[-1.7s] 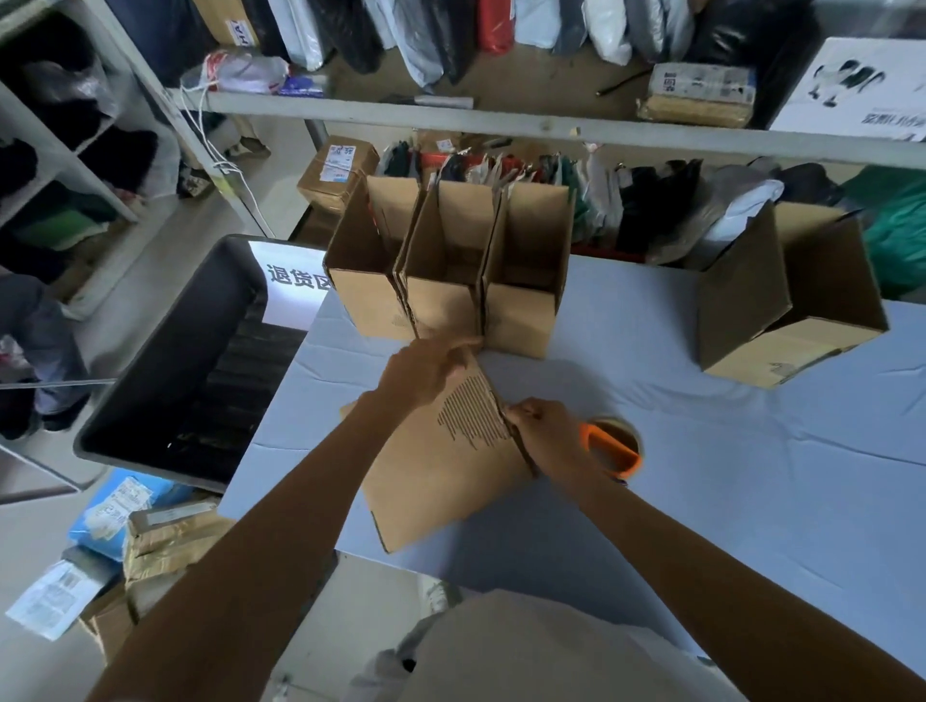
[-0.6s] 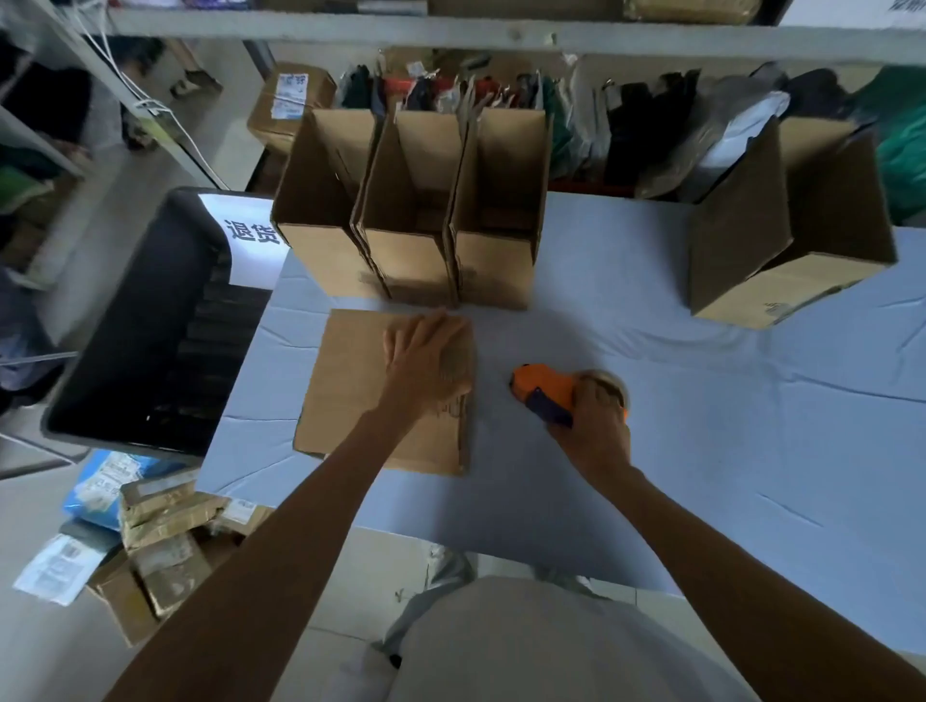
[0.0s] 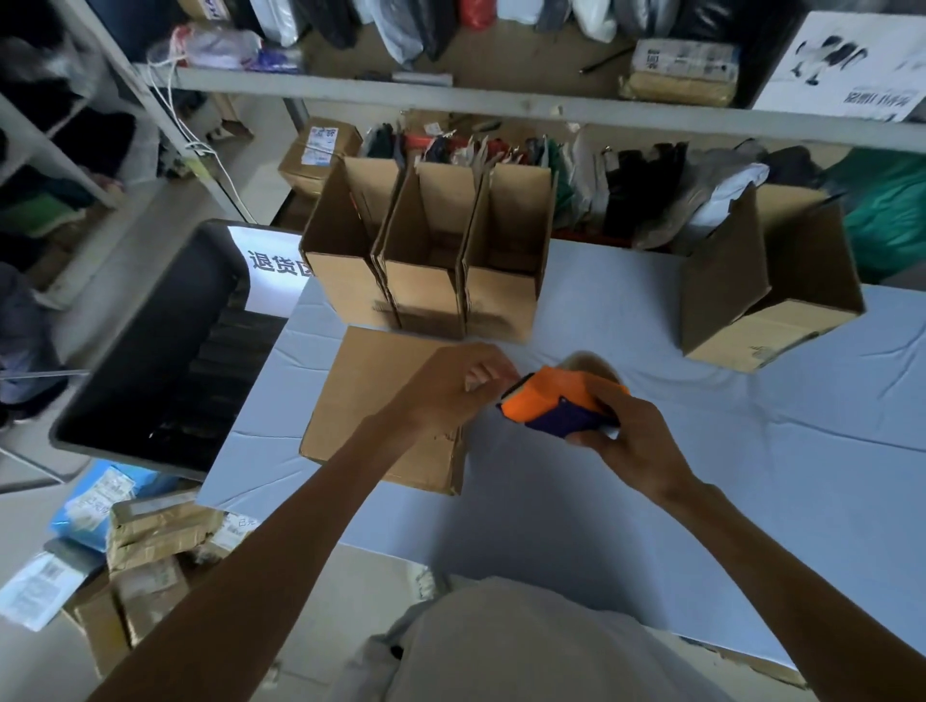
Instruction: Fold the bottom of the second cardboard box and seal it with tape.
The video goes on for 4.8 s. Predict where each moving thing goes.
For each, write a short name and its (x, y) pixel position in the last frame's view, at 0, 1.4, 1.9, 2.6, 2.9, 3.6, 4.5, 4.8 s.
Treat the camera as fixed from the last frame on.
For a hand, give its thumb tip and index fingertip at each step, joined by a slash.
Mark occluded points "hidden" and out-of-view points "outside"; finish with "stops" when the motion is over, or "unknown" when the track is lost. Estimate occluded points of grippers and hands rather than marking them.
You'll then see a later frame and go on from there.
orange and blue tape dispenser: (563, 400) (538, 417) (542, 415) (537, 413) (510, 413) (555, 411) (544, 395) (533, 395)
left hand: (505, 376)/(514, 380) (435, 395)/(437, 410) (428, 395)/(425, 409) (445, 389)/(410, 367) (451, 391)/(411, 375) (442, 388)/(409, 375) (481, 358)/(496, 373) (464, 381)/(478, 378)
right hand: (571, 435)/(570, 383) (538, 454)/(548, 415) (556, 447)/(558, 404) (550, 442)/(547, 401) (527, 433)/(525, 408) (549, 427)/(545, 400) (542, 430)/(546, 371) (534, 431)/(537, 367)

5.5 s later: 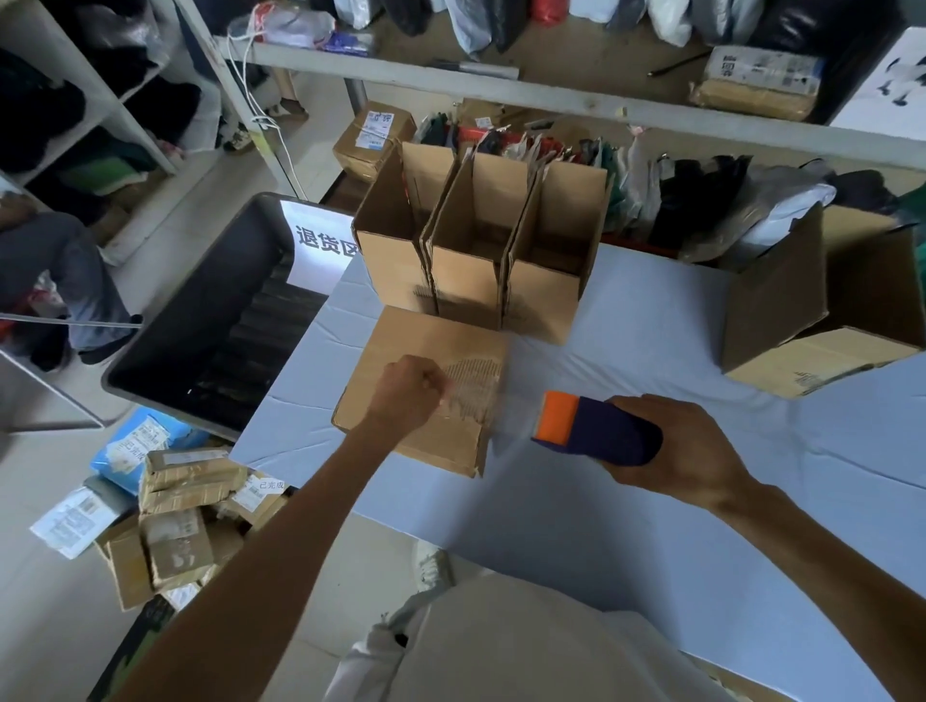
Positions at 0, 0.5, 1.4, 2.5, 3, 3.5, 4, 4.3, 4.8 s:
brown cardboard box: (424, 389) (423, 391) (422, 390) (416, 385) (428, 364) (428, 366) (472, 365) (468, 375) (471, 375)
orange and blue tape dispenser: (596, 430) (573, 430) (524, 410) (596, 427) stops
left hand: (430, 382)/(442, 397) (445, 390)/(441, 394) (482, 424)/(486, 391) (496, 376)/(486, 316) (451, 319)/(432, 284) (433, 350)/(419, 305) (460, 340)/(403, 317) (460, 357)/(392, 338) (452, 355)/(400, 341)
right hand: (602, 467)/(608, 424) (585, 462)/(585, 428) (537, 425)/(532, 410) (578, 456)/(561, 417) (477, 398)/(518, 380) (469, 402)/(477, 383) (542, 332)/(570, 320) (463, 364)/(533, 340) (485, 343)/(532, 337)

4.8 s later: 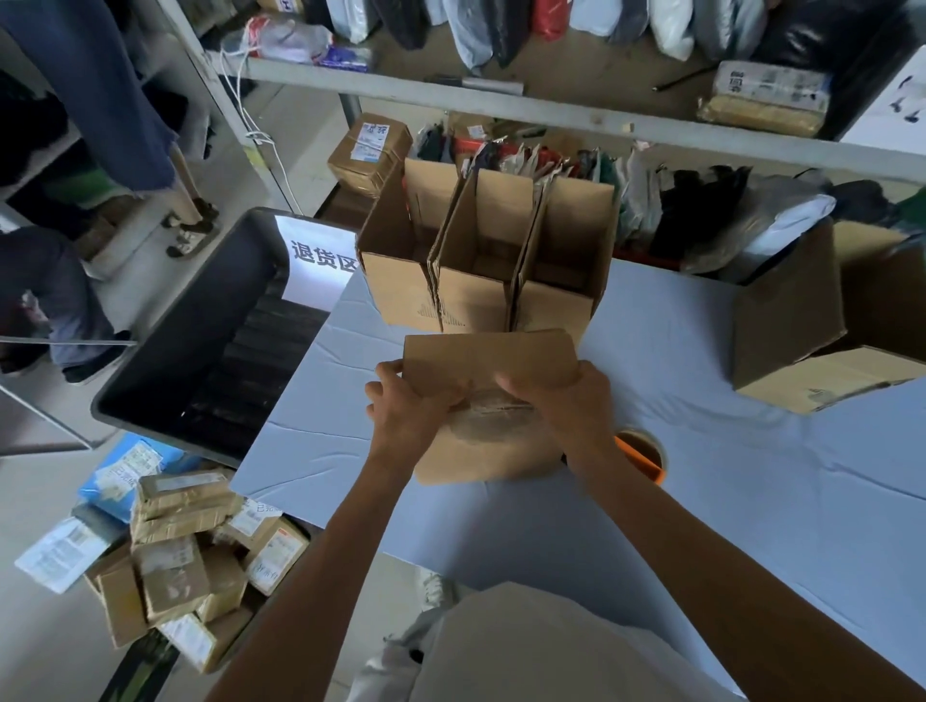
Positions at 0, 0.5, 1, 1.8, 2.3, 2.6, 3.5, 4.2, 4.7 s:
brown cardboard box: (489, 404) (487, 405) (487, 418) (488, 430) (489, 422) (489, 423) (484, 416) (505, 399) (626, 428)
left hand: (466, 382)/(410, 367) (469, 388)/(412, 373) (465, 387)/(397, 385) (467, 389)/(473, 397) (469, 381)/(476, 377) (487, 436)/(480, 377) (469, 366)/(402, 323) (436, 393)/(411, 355) (598, 331)/(571, 378)
right hand: (502, 370)/(548, 360) (496, 373)/(551, 364) (509, 407)/(532, 372) (495, 394)/(498, 402) (507, 380)/(515, 379) (514, 442)/(515, 374) (535, 437)/(529, 425) (539, 422)/(534, 381) (662, 414)/(653, 358)

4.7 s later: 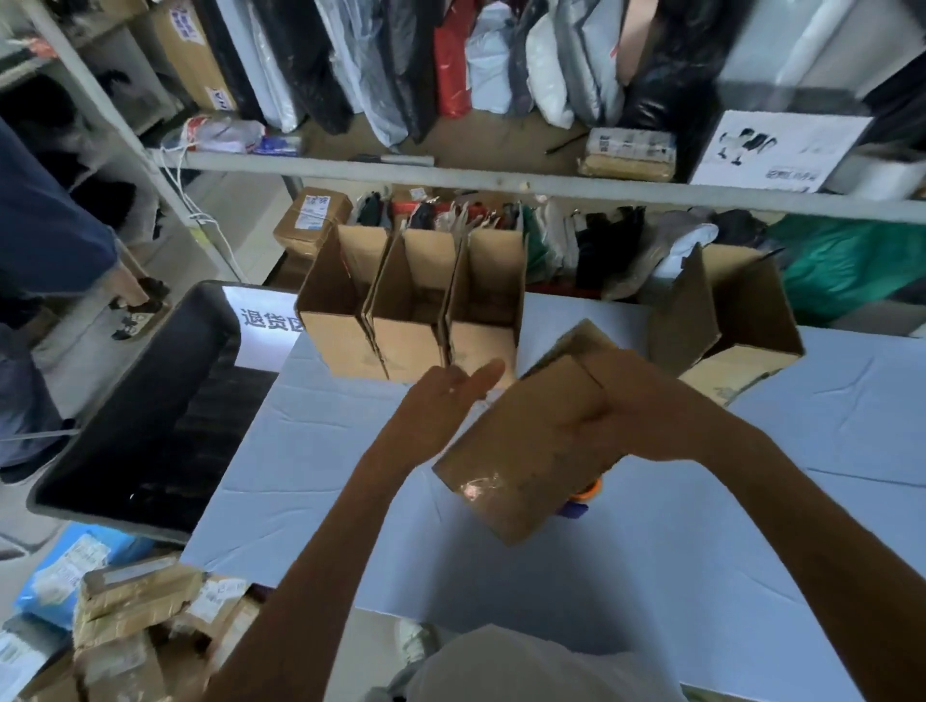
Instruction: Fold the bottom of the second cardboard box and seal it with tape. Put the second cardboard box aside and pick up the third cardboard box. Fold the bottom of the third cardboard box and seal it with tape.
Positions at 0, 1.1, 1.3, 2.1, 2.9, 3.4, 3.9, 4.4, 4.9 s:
brown cardboard box: (532, 434) (628, 299) (625, 301) (621, 311) stops
brown cardboard box: (486, 305) (486, 305) (486, 305) (496, 299) (514, 382) (382, 476) (386, 470) (391, 462) (386, 468)
orange and blue tape dispenser: (582, 496) (582, 496) (582, 496) (582, 496) (582, 496) (582, 496) (582, 496) (582, 496) (549, 468)
left hand: (499, 354)/(490, 399) (605, 313)/(594, 300) (604, 317)/(595, 306) (504, 319)/(513, 305) (546, 295)/(518, 294) (447, 411)/(449, 394) (446, 415)/(444, 420) (440, 424)/(434, 402) (450, 473)/(432, 425)
right hand: (560, 418)/(548, 372) (675, 313)/(667, 286) (671, 315)/(666, 286) (521, 338)/(520, 301) (599, 270)/(595, 291) (433, 449)/(441, 445) (437, 439)/(441, 449) (453, 460)/(463, 477) (528, 494)/(560, 464)

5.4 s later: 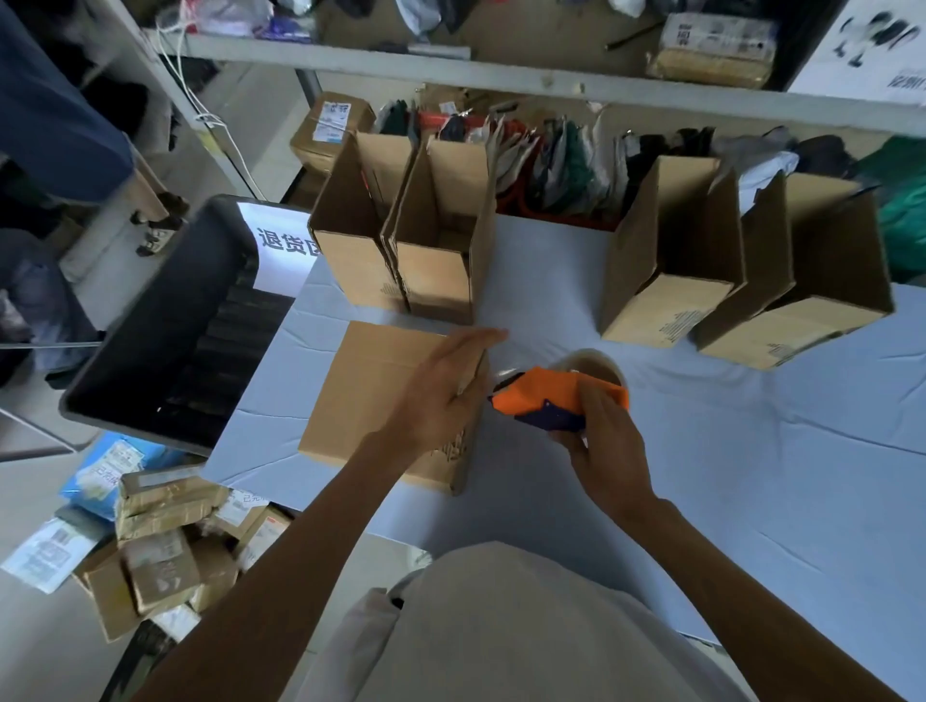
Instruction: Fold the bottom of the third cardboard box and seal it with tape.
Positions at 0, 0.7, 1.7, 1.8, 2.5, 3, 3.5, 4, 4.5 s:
orange and blue tape dispenser: (560, 397) (537, 402) (550, 438) (548, 434) (539, 439) (525, 441) (542, 442) (533, 413) (528, 398)
left hand: (489, 366)/(498, 337) (492, 371)/(493, 375) (439, 395)/(424, 418) (441, 402)/(423, 427) (435, 398)/(424, 405) (459, 425)/(460, 414) (445, 427)/(460, 415) (452, 388)/(466, 391) (463, 377)/(475, 379)
right hand: (553, 428)/(567, 392) (534, 444)/(557, 392) (562, 467)/(562, 428) (557, 464)/(561, 427) (555, 469)/(551, 429) (537, 472)/(538, 433) (555, 456)/(551, 432) (543, 445)/(538, 412) (528, 434)/(526, 375)

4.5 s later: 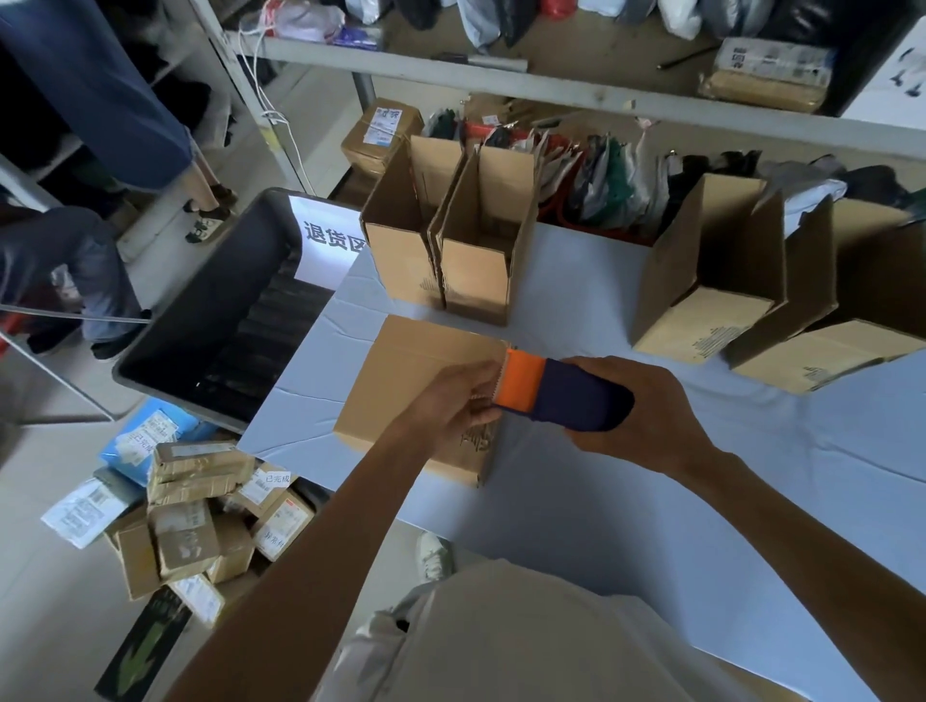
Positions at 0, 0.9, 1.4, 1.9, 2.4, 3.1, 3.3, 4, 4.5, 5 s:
brown cardboard box: (422, 398) (422, 398) (422, 398) (422, 398) (428, 395) (419, 395) (418, 394) (418, 396) (483, 354) (470, 384)
orange and blue tape dispenser: (563, 392) (569, 399) (562, 382) (613, 417) (592, 417) (579, 389) (601, 340) (588, 404) (595, 406) (595, 406)
left hand: (499, 368)/(512, 371) (497, 378)/(500, 395) (495, 370)/(497, 383) (452, 366)/(440, 387) (451, 381)/(442, 363) (477, 396)/(472, 388) (477, 424)/(491, 404) (504, 381)/(501, 352) (458, 321)/(410, 301) (464, 347)/(392, 342)
right hand: (560, 426)/(562, 370) (557, 440)/(571, 406) (555, 424)/(562, 383) (619, 458)/(621, 419) (605, 453)/(603, 422) (586, 409)/(586, 389) (590, 384)/(607, 340) (568, 433)/(566, 397) (521, 344)/(571, 295) (493, 357)/(540, 305)

